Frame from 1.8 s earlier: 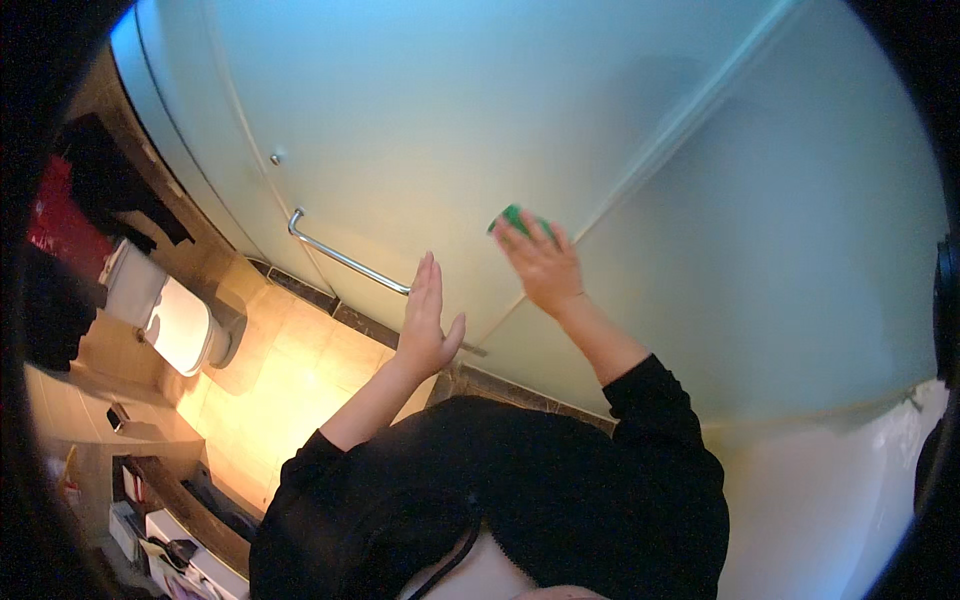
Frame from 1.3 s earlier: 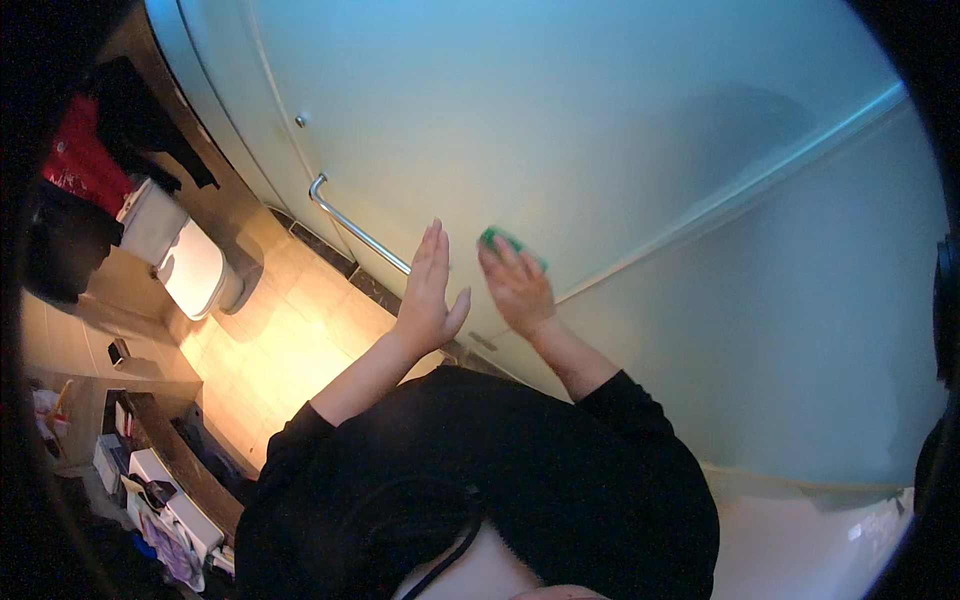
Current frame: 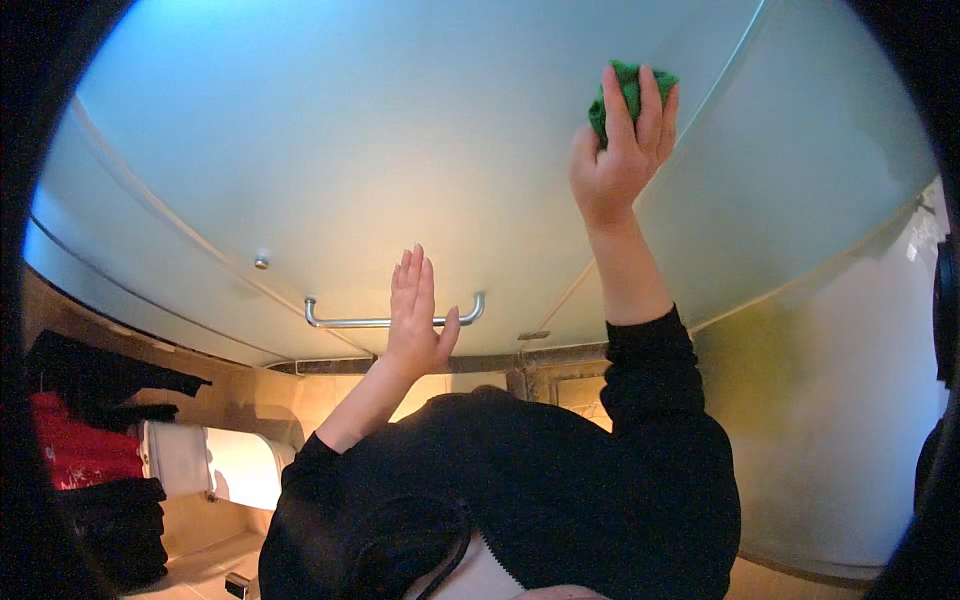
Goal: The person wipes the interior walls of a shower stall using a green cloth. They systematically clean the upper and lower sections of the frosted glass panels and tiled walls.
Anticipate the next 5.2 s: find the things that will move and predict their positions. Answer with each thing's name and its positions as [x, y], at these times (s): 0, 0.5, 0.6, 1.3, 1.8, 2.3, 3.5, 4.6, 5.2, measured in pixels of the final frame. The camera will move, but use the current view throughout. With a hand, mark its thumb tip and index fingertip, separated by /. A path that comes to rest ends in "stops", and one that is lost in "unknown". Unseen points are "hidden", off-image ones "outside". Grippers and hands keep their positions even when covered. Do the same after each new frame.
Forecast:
green cloth: [631, 96] [640, 124] [669, 71] [647, 14] [699, 16] [560, 102] [320, 128] outside outside
frosted glass door with chrome handle: [413, 172] [413, 172] [413, 172] [413, 172] [413, 172] [411, 149] [434, 82] [544, 121] [513, 61]
left hand: [450, 307]/[424, 257] [470, 254]/[448, 202] [484, 242]/[464, 190] unknown
right hand: [577, 131]/[582, 86] [596, 148]/[598, 124] [616, 94]/[648, 53] [621, 59]/[627, 9] [637, 38]/outside [534, 125]/[523, 96] [326, 148]/[298, 134] [274, 16]/outside [278, 17]/[250, 10]

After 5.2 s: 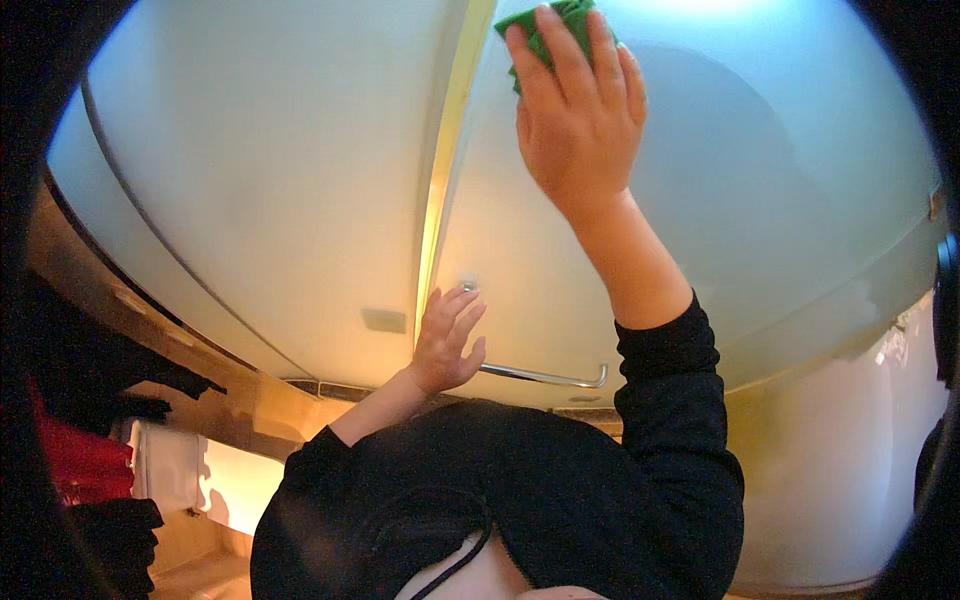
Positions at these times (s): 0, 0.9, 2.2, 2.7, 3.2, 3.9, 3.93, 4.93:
green cloth: [552, 36] [516, 284] [602, 326] [597, 351] [641, 329] [619, 375] [618, 374] [636, 356]
frosted glass door with chrome handle: [660, 210] [625, 232] [587, 262] [581, 265] [568, 266] [560, 262] [563, 263] [560, 253]
left hand: [477, 337]/[481, 303] [483, 369]/[489, 338] [536, 382]/[546, 352] [556, 393]/[572, 365] [555, 399]/[573, 374] [561, 404]/[585, 390] [560, 404]/[585, 390] [531, 411]/[556, 395]
right hand: [526, 95]/[500, 60] [512, 302]/[488, 281] [596, 342]/[580, 329] [587, 363]/[576, 348] [620, 339]/[625, 327] [592, 369]/[628, 365] [593, 369]/[629, 367] [608, 353]/[645, 356]

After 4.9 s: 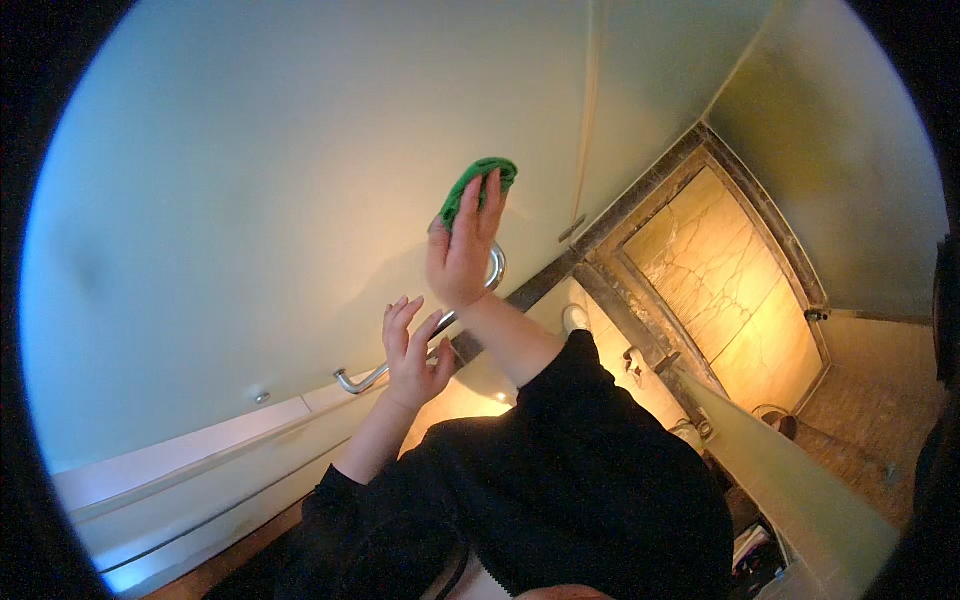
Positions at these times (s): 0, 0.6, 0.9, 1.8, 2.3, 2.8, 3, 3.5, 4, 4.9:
green cloth: [478, 184] [391, 281] [442, 231] [354, 329] [315, 346] [295, 355] [363, 328] [346, 312] [497, 230] [436, 273]
frosted glass door with chrome handle: [322, 187] [292, 259] [254, 299] [223, 370] [221, 372] [234, 363] [243, 357] [262, 320] [314, 277] [322, 269]
left hand: [441, 340]/[438, 312] [395, 380]/[385, 365] [388, 395]/[374, 380] [380, 427]/[362, 419] [378, 428]/[360, 421] [386, 421]/[371, 412] [388, 417]/[372, 406] [394, 389]/[379, 376] [424, 363]/[403, 341] [436, 363]/[409, 329]
right hand: [444, 217]/[485, 174] [390, 300]/[375, 289] [413, 259]/[424, 224] [369, 342]/[348, 346] [340, 363]/[321, 362] [322, 372]/[298, 373] [388, 342]/[363, 343] [370, 334]/[344, 334] [513, 256]/[484, 246] [438, 297]/[438, 259]

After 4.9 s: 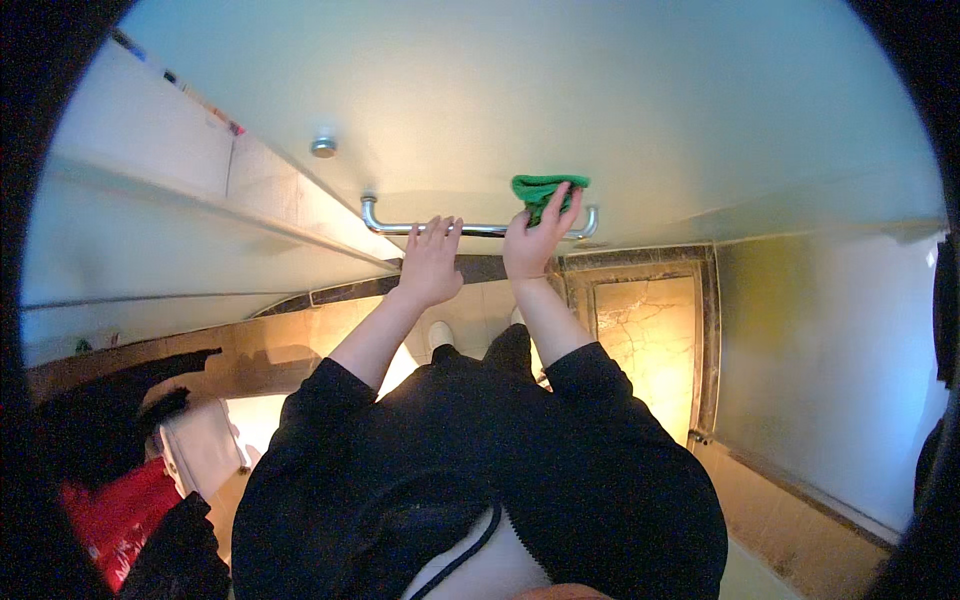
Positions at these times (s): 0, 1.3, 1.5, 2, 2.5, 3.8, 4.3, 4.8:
green cloth: [547, 192] [450, 216] [456, 222] [393, 384] [241, 450] [686, 552] [730, 529] [723, 531]
frosted glass door with chrome handle: [502, 97] [483, 99] [494, 96] [521, 113] [655, 219] [781, 359] stops
left hand: [454, 269]/[457, 220] [365, 251]/[320, 221] [365, 250]/[309, 220] [368, 300]/[343, 266] [383, 416]/[395, 391] [588, 509]/[631, 497] [624, 487]/[666, 477] [672, 509]/[721, 479]
right hand: [525, 212]/[565, 183] [449, 236]/[448, 229] [457, 245]/[454, 238] [431, 375]/[400, 362] [264, 474]/[234, 463] [693, 556]/[700, 559] [740, 532]/[745, 534] [710, 531]/[719, 534]

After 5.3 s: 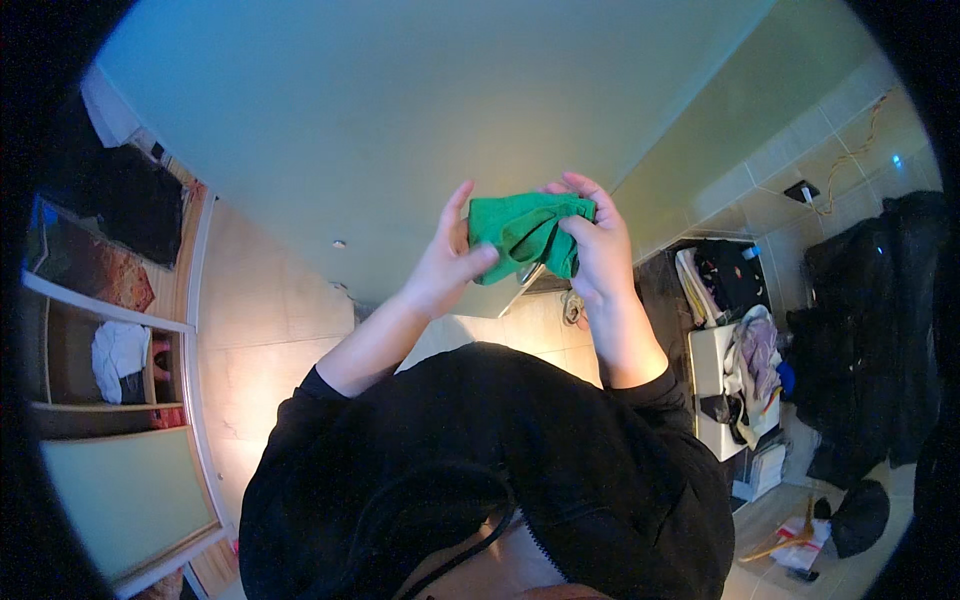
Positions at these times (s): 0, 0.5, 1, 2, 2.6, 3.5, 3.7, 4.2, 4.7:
green cloth: [526, 234] [490, 276] [445, 283] [431, 247] [524, 215] [591, 186] [656, 76] [661, 107] [594, 92]
left hand: [499, 248]/[471, 185] [463, 251]/[456, 211] [435, 280]/[437, 218] [419, 276]/[403, 218] [502, 223]/[494, 195] [513, 201]/[523, 171] [498, 197]/[512, 152] [486, 205]/[500, 146] [469, 201]/[476, 142]
right hand: [559, 222]/[560, 174] [513, 280]/[523, 237] [463, 311]/[467, 270] [454, 275]/[467, 244] [539, 246]/[535, 193] [576, 190]/[565, 177] [628, 92]/[635, 59] [638, 118]/[670, 89] [596, 101]/[603, 65]

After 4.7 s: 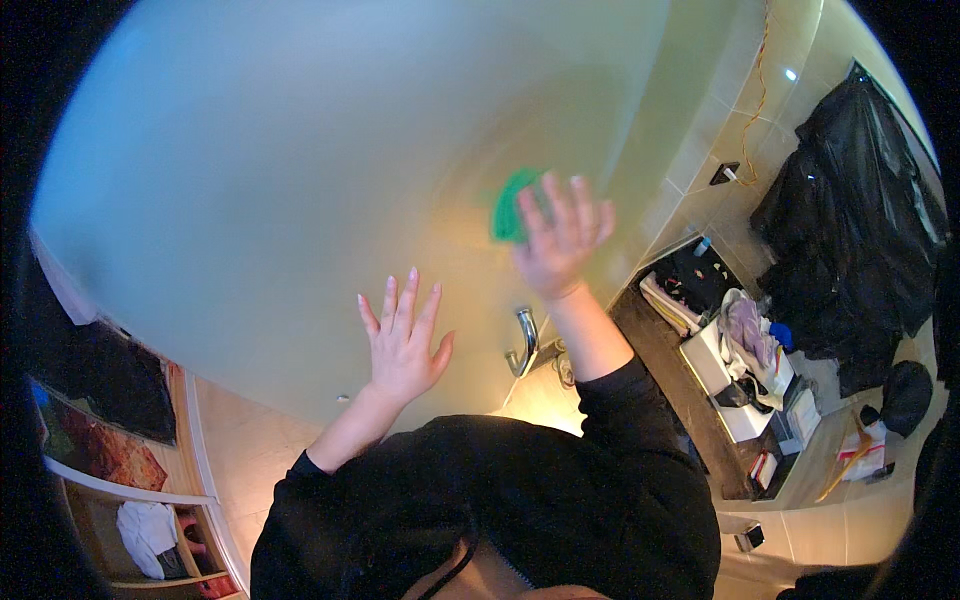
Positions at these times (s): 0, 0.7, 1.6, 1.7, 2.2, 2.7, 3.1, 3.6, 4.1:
green cloth: [522, 207] [632, 111] [321, 242] [370, 256] [253, 250] [210, 168] [310, 201] [280, 312] [214, 327]
frosted glass door with chrome handle: [390, 210] [390, 210] [366, 201] [361, 202] [335, 211] [321, 242] [311, 241] [295, 239] [299, 241]
left hand: [447, 336]/[436, 285] [435, 341]/[419, 292] [378, 351]/[339, 311] unknown
right hand: [525, 212]/[522, 181] [575, 117]/[631, 80] [340, 255]/[310, 230] [386, 254]/[365, 229] [281, 261]/[239, 240] [228, 205]/[196, 164] [303, 218]/[292, 173] [289, 312]/[260, 297] [228, 328]/[195, 318]

